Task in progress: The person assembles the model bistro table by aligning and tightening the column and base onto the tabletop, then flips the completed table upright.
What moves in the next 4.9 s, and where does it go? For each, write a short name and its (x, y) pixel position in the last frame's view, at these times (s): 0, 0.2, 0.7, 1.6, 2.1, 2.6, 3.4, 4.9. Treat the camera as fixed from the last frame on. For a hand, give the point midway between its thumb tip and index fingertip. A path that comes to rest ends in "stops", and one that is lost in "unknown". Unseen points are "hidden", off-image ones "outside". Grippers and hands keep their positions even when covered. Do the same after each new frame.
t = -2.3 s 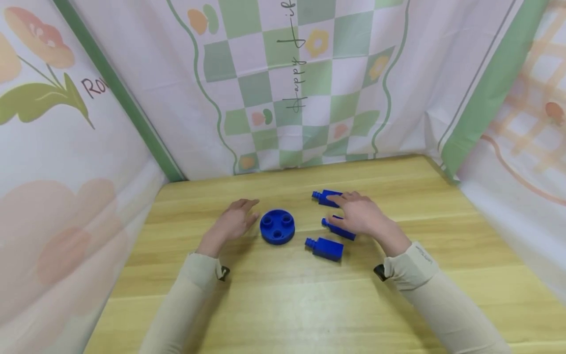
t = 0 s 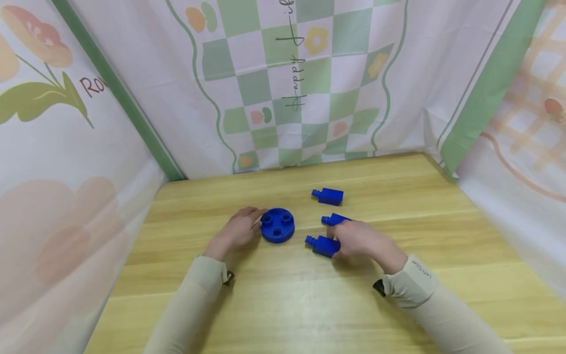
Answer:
blue threaded table leg: (325, 246) (325, 246) (322, 242) (319, 230) (313, 218) (304, 213) (289, 214) (275, 221)
right hand: (342, 252) (345, 252) (340, 240) (333, 226) (326, 213) (316, 209) (297, 214) (282, 219)

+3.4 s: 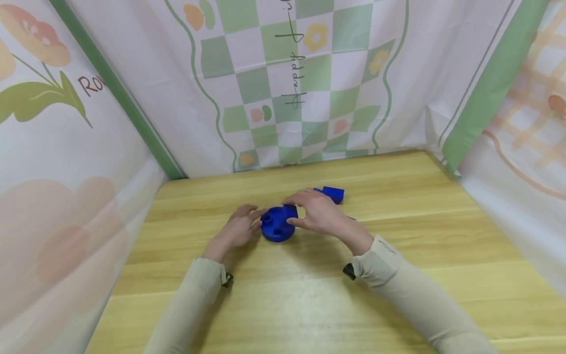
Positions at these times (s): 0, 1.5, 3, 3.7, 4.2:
blue threaded table leg: (289, 213) (276, 220) stops
right hand: (297, 213) (282, 218) (285, 216) (287, 217) (280, 221)

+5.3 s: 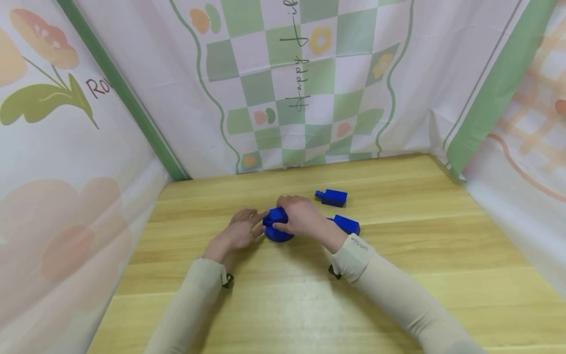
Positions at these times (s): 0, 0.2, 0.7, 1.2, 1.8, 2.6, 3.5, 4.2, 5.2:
right hand: (287, 217) (286, 216) (294, 222) (292, 225) (285, 225) (289, 223) (297, 219) (303, 218) (316, 216)

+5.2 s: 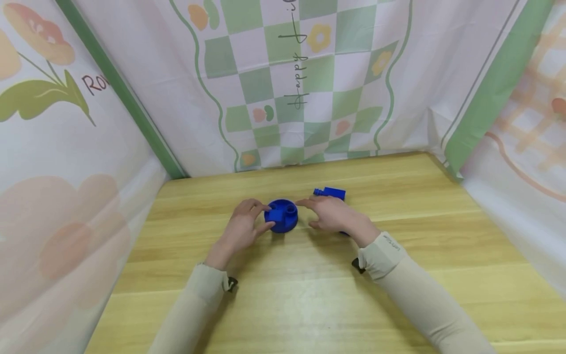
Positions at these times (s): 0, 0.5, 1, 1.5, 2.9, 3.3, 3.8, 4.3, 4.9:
blue threaded table leg: (345, 223) (345, 223) (345, 223) (345, 223) (339, 221) (337, 216) (336, 208) (336, 204) (330, 199)
right hand: (314, 214) (320, 213) (325, 211) (337, 213) (358, 223) (356, 217) (351, 207) (346, 201) (340, 195)

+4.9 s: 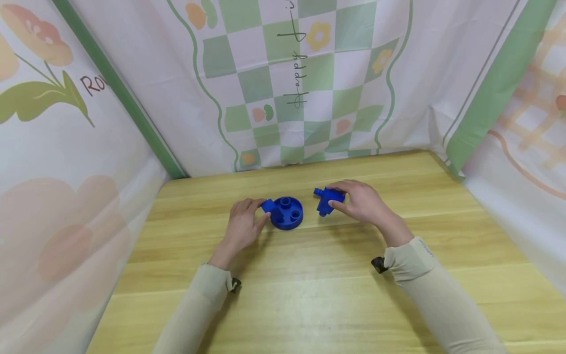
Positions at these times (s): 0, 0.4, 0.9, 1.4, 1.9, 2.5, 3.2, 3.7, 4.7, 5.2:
blue threaded table leg: (328, 203) (322, 202) (316, 201) (308, 201) (301, 203) (298, 206) (297, 207) (293, 207) (292, 203) (297, 205)
right hand: (340, 195) (335, 195) (327, 194) (318, 194) (310, 198) (306, 202) (308, 205) (302, 206) (304, 199) (308, 203)

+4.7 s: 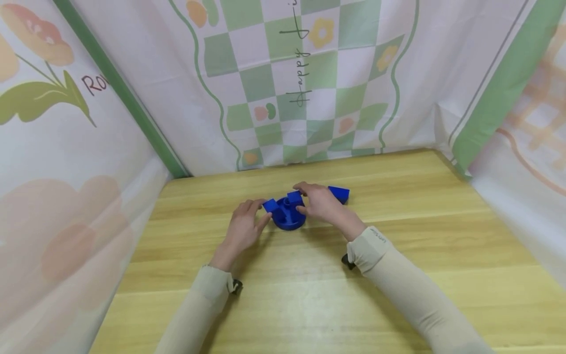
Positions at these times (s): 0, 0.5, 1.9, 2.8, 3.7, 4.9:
blue threaded table leg: (272, 208) (273, 208) (272, 208) (272, 204) (270, 197) (271, 197)
left hand: (280, 207) (281, 207) (280, 207) (279, 206) (279, 195) (291, 211)
right hand: (306, 198) (310, 203) (312, 206) (322, 202) (324, 203) (326, 199)

